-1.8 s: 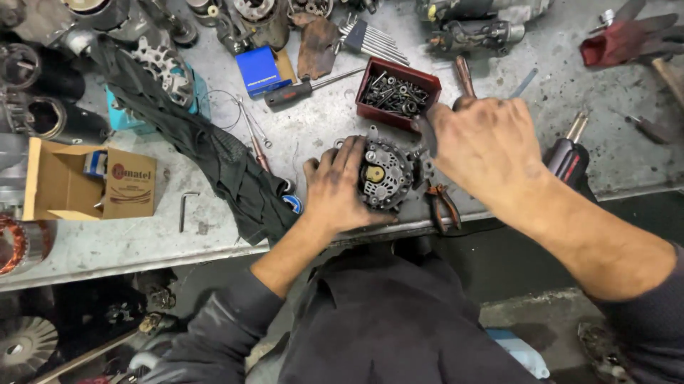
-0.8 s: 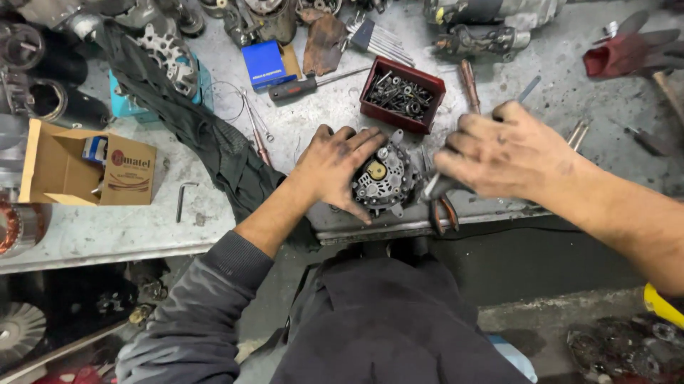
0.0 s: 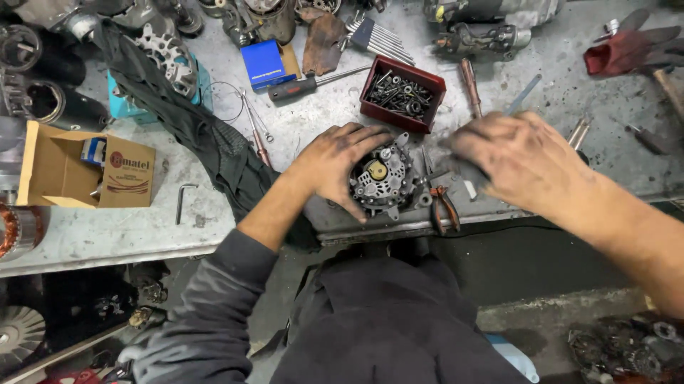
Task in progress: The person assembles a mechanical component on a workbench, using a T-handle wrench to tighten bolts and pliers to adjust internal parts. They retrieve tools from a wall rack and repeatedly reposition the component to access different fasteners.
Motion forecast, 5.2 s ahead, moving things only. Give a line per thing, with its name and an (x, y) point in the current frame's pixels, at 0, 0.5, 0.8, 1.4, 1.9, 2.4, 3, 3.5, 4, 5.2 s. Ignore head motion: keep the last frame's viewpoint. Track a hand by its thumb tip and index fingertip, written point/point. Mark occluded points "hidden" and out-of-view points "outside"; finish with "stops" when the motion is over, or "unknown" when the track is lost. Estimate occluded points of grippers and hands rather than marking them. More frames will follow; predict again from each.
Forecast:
round metal alternator: (383, 176) (378, 174) (382, 171) (382, 177) (384, 178) (386, 173) (375, 180) (373, 184) (377, 157) (385, 172)
black T-handle socket wrench: (464, 173) (441, 190) (438, 152) (431, 139) (428, 137) (359, 111) (331, 159) (328, 171) (321, 210) (431, 223)
left hand: (360, 216)/(384, 128) (347, 224)/(380, 136) (386, 226)/(365, 137) (342, 219)/(401, 133) (335, 217)/(396, 157) (408, 220)/(385, 152) (360, 204)/(328, 158) (341, 205)/(342, 150) (361, 203)/(331, 162) (362, 224)/(372, 149)
right hand: (463, 162)/(454, 138) (465, 166)/(436, 162) (456, 146)/(453, 130) (421, 133)/(436, 115) (436, 130)/(433, 118) (385, 105)/(376, 95) (338, 154)/(326, 129) (351, 158)/(324, 150) (342, 201)/(324, 188) (438, 208)/(420, 199)

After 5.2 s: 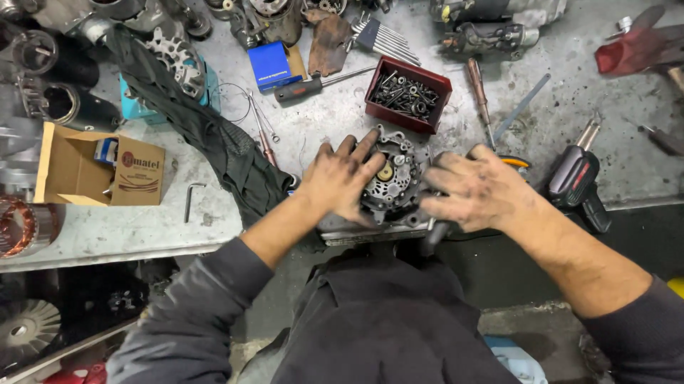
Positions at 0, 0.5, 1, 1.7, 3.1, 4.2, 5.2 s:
black T-handle socket wrench: (436, 228) (450, 199) (444, 190) (434, 132) (426, 201) (444, 222) (456, 184)
left hand: (367, 228)/(378, 154) (385, 228)/(388, 140) (360, 219)/(409, 144) (402, 219)/(381, 138) (406, 218)/(381, 132) (386, 225)/(421, 156) (404, 228)/(388, 126)
right hand: (444, 213)/(426, 205) (455, 190)/(448, 174) (462, 176)/(447, 164) (442, 133)/(431, 106) (460, 198)/(444, 173) (464, 205)/(426, 180) (453, 181)/(473, 162)

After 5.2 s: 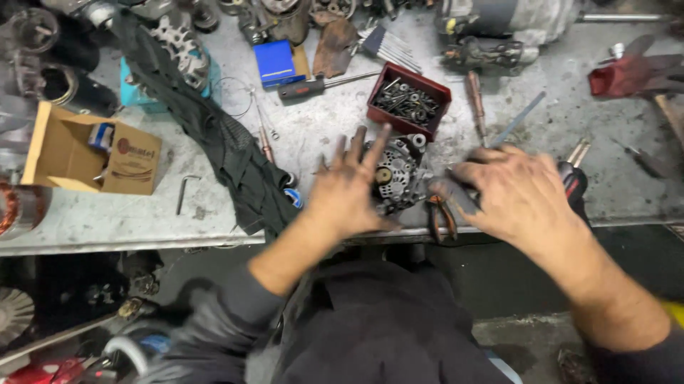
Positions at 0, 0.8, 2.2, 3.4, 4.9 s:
black T-handle socket wrench: (449, 189) (447, 130) (432, 129) (445, 133) (436, 153)
left hand: (395, 229)/(386, 127) (397, 224)/(375, 144) (392, 227)/(354, 147) (402, 213)/(345, 151) (418, 223)/(368, 164)
right hand: (446, 185)/(466, 168) (438, 119)/(431, 123) (432, 128)/(435, 110) (446, 131)/(464, 123) (458, 159)/(457, 157)

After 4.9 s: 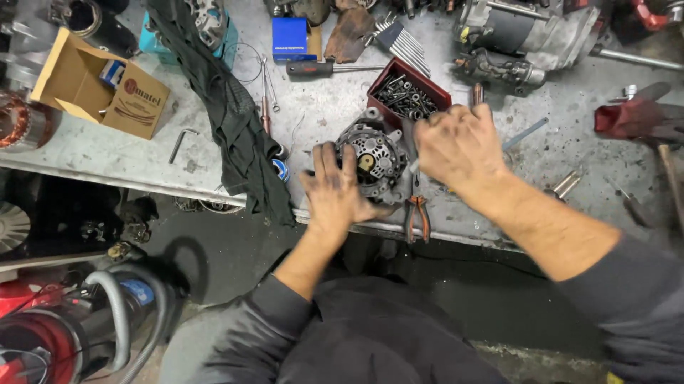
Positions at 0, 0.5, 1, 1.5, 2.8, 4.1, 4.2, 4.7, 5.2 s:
round metal alternator: (371, 160) (367, 159) (364, 161) (377, 165) (342, 156) (380, 165) (377, 164) (372, 162) (376, 158)
black T-handle socket wrench: (410, 141) (423, 177) (413, 162) (357, 121) (346, 190) (450, 189) (435, 193) (395, 205) (391, 218)
left hand: (387, 210)/(347, 143) (330, 193)/(368, 106) (310, 162)/(398, 141) (371, 215)/(347, 130) (341, 148)/(371, 143) (359, 205)/(377, 123) (350, 202)/(383, 127) (346, 198)/(386, 129) (350, 196)/(385, 126)
right hand: (430, 149)/(430, 148) (443, 171)/(420, 124) (425, 149)/(425, 141) (379, 108)/(371, 100) (348, 183)/(314, 171) (442, 177)/(465, 166) (429, 185)/(452, 170) (393, 186)/(400, 179) (389, 200)/(379, 185)

